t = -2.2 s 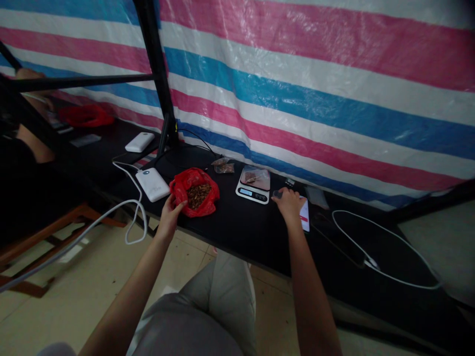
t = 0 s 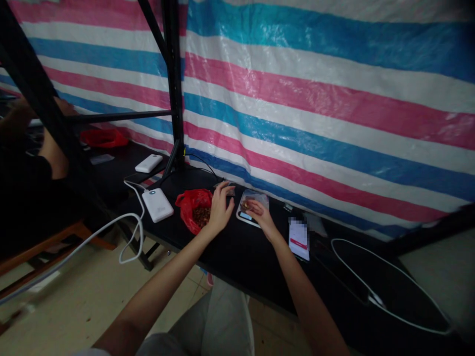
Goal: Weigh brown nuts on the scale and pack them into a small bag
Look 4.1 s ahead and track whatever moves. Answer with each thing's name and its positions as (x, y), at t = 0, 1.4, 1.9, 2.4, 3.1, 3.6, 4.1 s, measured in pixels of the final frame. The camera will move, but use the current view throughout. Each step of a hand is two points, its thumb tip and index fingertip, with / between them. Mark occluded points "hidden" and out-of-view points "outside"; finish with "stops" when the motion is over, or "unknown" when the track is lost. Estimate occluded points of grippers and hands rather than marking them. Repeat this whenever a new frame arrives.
small clear plastic scoop cup: (247, 206) (264, 191) (276, 196) (275, 213) (271, 214) (264, 214) hidden
left hand: (233, 199)/(235, 187) (264, 202)/(262, 197) (265, 205)/(267, 194) (247, 197)/(249, 193) (243, 197)/(246, 196) (230, 232)/(232, 227) (196, 230)/(187, 220)
right hand: (246, 212)/(247, 202) (266, 194)/(262, 192) (279, 199)/(276, 192) (271, 213)/(275, 206) (267, 215)/(272, 209) (262, 215)/(266, 207) (208, 209)/(203, 208)

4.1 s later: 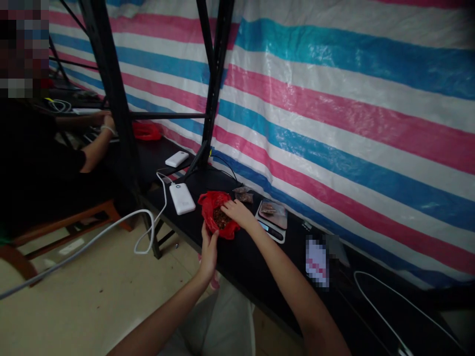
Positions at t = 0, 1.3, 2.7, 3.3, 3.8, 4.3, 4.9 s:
small clear zip bag of nuts: (272, 213) (271, 211) (284, 213) (280, 209) (280, 213) stops
small clear plastic scoop cup: hidden (283, 217) (307, 209) (310, 222) (301, 230) stops
left hand: (215, 230)/(207, 218) (265, 213)/(268, 202) (296, 215)/(296, 212) (289, 213)/(289, 202) (275, 205)/(275, 197) (266, 212)/(268, 209) (262, 212)/(266, 211)
right hand: (227, 211)/(222, 209) (282, 223)/(283, 214) (305, 213)/(298, 207) (305, 222)/(309, 216) (292, 229)/(308, 222) (299, 231)/(297, 231) (301, 235)/(299, 226)

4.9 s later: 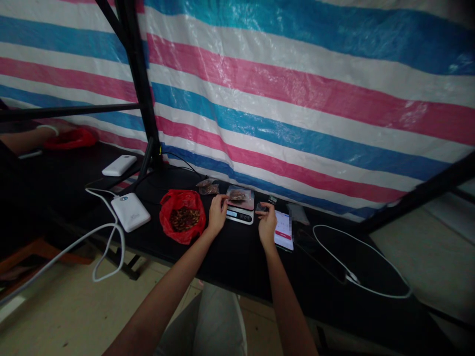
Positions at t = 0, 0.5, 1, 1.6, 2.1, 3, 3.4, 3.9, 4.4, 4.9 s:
small clear zip bag of nuts: (239, 197) (236, 197) (236, 214) (236, 217) (236, 216) (236, 218) (235, 214) (238, 217) stops
left hand: (226, 201)/(229, 199) (224, 201)/(229, 199) (235, 203)/(237, 204) (235, 203)/(235, 206) (234, 202)/(235, 205) (236, 206)/(237, 207) (233, 204)/(234, 205) (237, 207)/(237, 207) stops
right hand: (265, 212)/(263, 204) (244, 197)/(244, 198) (244, 209)/(242, 208) (247, 208)/(246, 209) (248, 207)/(247, 208) (246, 209)/(244, 210) stops

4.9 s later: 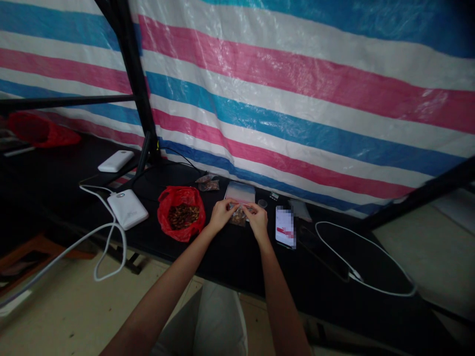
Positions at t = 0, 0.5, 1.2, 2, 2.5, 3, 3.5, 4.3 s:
small clear zip bag of nuts: (238, 215) (238, 218) (241, 209) (224, 192) (209, 194) (204, 197) stops
empty clear zip bag: (300, 210) (300, 210) (300, 210) (300, 210) (300, 210) (300, 211) (303, 213) (232, 193)
left hand: (239, 206)/(238, 204) (239, 207)/(239, 207) (246, 214)/(241, 210) (225, 195)/(218, 184) (216, 196)/(205, 180) (223, 200)/(229, 191) (230, 203)/(236, 200) (233, 202)/(236, 205)
right hand: (243, 207)/(243, 206) (242, 207)/(243, 207) (247, 205)/(247, 204) (278, 200)/(288, 196) (307, 223)/(304, 215) (307, 219)/(307, 218) (318, 219)/(316, 221) (280, 209)/(270, 198)

